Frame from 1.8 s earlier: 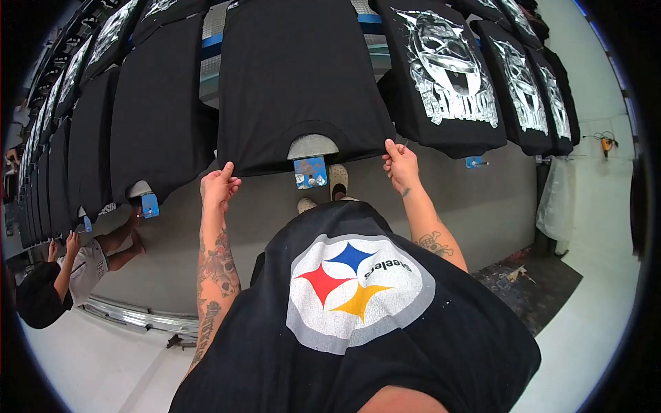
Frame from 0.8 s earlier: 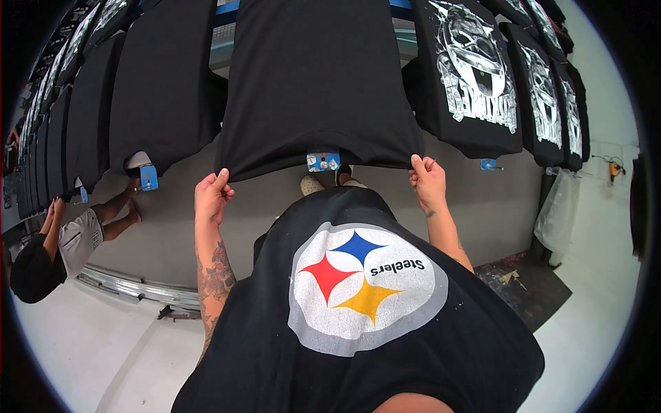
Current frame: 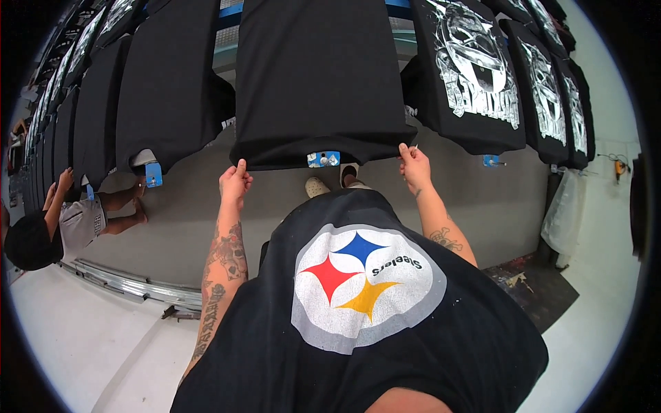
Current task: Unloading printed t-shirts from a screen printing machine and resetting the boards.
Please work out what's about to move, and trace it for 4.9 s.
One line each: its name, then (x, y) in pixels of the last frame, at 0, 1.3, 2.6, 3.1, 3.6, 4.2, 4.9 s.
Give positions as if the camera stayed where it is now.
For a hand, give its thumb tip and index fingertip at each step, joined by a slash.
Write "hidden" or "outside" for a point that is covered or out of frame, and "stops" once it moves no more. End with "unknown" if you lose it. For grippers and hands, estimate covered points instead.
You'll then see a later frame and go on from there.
small metal tweezers: (414, 150) (428, 156) stops
left hand: (244, 159)/(244, 172) (212, 159)/(215, 160) (231, 153)/(235, 156) (224, 153)/(230, 156) (216, 157)/(223, 157) stops
right hand: (401, 144)/(402, 156) (423, 141)/(428, 145) (425, 138)/(425, 143) stops

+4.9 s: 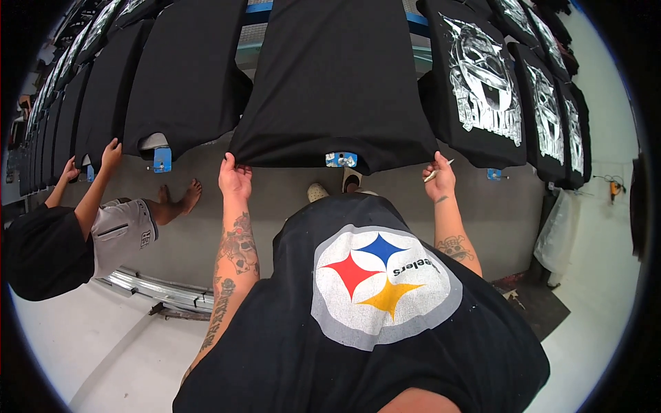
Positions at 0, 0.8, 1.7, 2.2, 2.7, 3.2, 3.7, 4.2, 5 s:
black t-shirt: (336, 77) (334, 80) (334, 70) (326, 82) (330, 74) (330, 73) (335, 56) stops
left hand: (226, 151)/(231, 150) (225, 153)/(230, 152) (242, 140)/(244, 144) (263, 20)/(259, 22) outside outside outside (255, 195)/(261, 202) (416, 158)/(416, 168)
right hand: (438, 152)/(437, 155) (437, 153)/(439, 159) (418, 158)/(420, 159) (415, 53)/(415, 55) outside outside outside (404, 6)/(408, 2) (520, 137)/(520, 141)

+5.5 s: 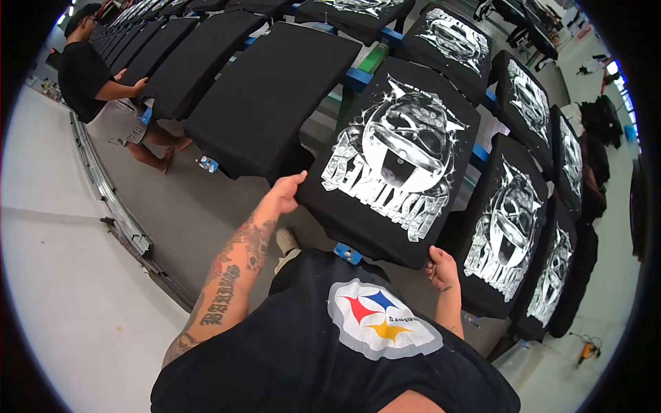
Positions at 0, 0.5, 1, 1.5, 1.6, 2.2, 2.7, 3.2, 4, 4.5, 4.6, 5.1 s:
black t-shirt with white print: (398, 160) (394, 160) (400, 174) (374, 207) (368, 229) (348, 237) (237, 292) (246, 313) (256, 279) (290, 276) (314, 265) (372, 242)
left hand: (305, 170)/(315, 175) (324, 164)/(316, 168) (341, 235)/(328, 240) (281, 264)/(293, 262) (283, 312)/(296, 310) (259, 316)/(268, 306) (135, 345)/(139, 331) (186, 292)/(190, 287) (194, 253)/(192, 246) (208, 237)/(213, 233) (240, 241)/(236, 227) (282, 171)/(292, 159)
right hand: (433, 245)/(433, 254) (425, 238)/(432, 251) (425, 241)/(428, 254) (392, 302)/(411, 308) (405, 289)/(420, 290) (324, 143)/(339, 132) (281, 203)/(295, 204) (200, 322)/(202, 309) (287, 380)/(292, 369) (376, 309)/(382, 305) (394, 301)/(396, 296) (455, 240)/(453, 236)

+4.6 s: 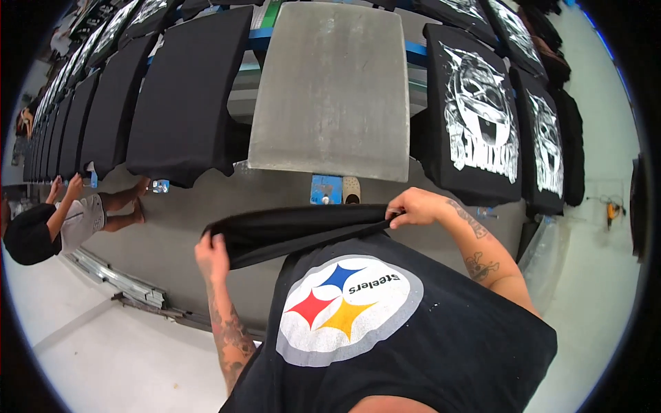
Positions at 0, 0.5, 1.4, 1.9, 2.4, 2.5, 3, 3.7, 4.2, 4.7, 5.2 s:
black t-shirt with white print: (299, 229) (341, 181) (334, 168) (337, 166) (337, 167) (335, 167) (338, 125) (331, 92) (333, 97) (336, 87) (336, 87)
small metal tweezers: hidden hidden (368, 71) (366, 70) (419, 51) (433, 65) hidden hidden hidden hidden hidden
left hand: (220, 242)/(212, 231) (222, 154)/(230, 139) (251, 83)/(249, 100) (252, 83)/(250, 101) (250, 85)/(249, 97) (248, 87)/(245, 95) (224, 56)/(227, 51) (266, 0)/outside (275, 11)/(269, 4) (232, 169)/(250, 177) (228, 157)/(233, 161)
right hand: (395, 227)/(395, 221) (429, 138)/(425, 135) (386, 78)/(373, 72) (383, 77)/(370, 71) (414, 58)/(412, 52) (419, 68)/(420, 70) (416, 78)/(418, 74) (395, 5)/(399, 10) (394, 17)/(401, 20) (471, 104)/(469, 104) (501, 188)/(499, 189)

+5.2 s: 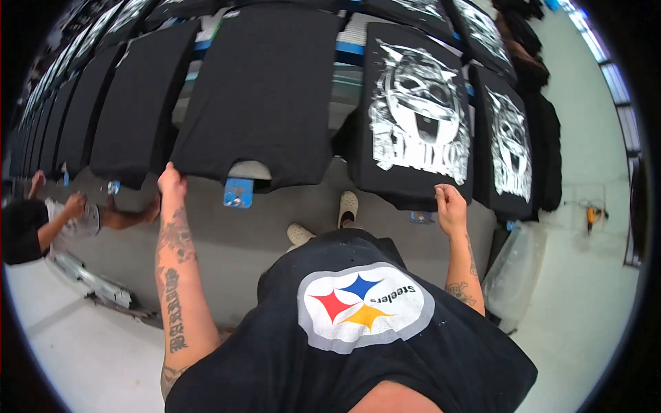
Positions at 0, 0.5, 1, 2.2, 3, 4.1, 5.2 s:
black t-shirt with white print: (415, 114) (415, 114) (428, 119) (455, 206) (417, 230) (400, 246) (397, 320)
small metal tweezers: hidden (473, 191) hidden hidden (351, 118) (368, 116) (394, 299)
left hand: (170, 162)/(175, 166) (332, 148)/(336, 151) (348, 150)/(341, 160) (412, 277)/(414, 274) (392, 334)/(392, 321) (363, 355)/(359, 337) (392, 316)/(387, 305)
right hand: (439, 189)/(439, 190) (468, 190)/(468, 193) (464, 191)/(468, 199) (478, 243)/(487, 238) (355, 121)/(361, 112) (372, 124)/(373, 122) (400, 302)/(404, 288)

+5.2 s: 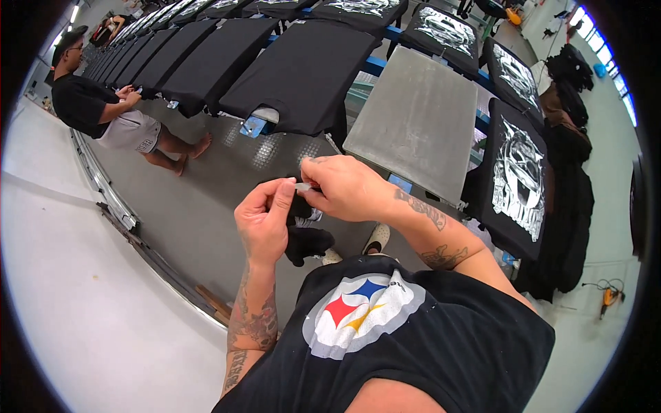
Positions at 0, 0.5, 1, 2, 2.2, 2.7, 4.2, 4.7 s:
black t-shirt with white print: (305, 227) (327, 172) (336, 228) (305, 209) (304, 217) (304, 216) (436, 112) (425, 105)
small metal tweezers: (303, 187) (344, 35) hidden hidden hidden hidden (480, 100) (475, 84)
left hand: (287, 185)/(289, 177) (284, 242)/(286, 251) (247, 183)/(268, 174) (271, 218)/(271, 224) (254, 253)/(251, 250) (209, 226)/(208, 216) (376, 70)/(377, 69) (388, 31)/(386, 31)
right hand: (308, 194)/(317, 183) (298, 59)/(307, 62) (238, 215)/(248, 192) (279, 156)/(283, 148) (306, 175)/(310, 161) (406, 226)/(412, 216) (475, 101)/(481, 103) (474, 85)/(479, 89)

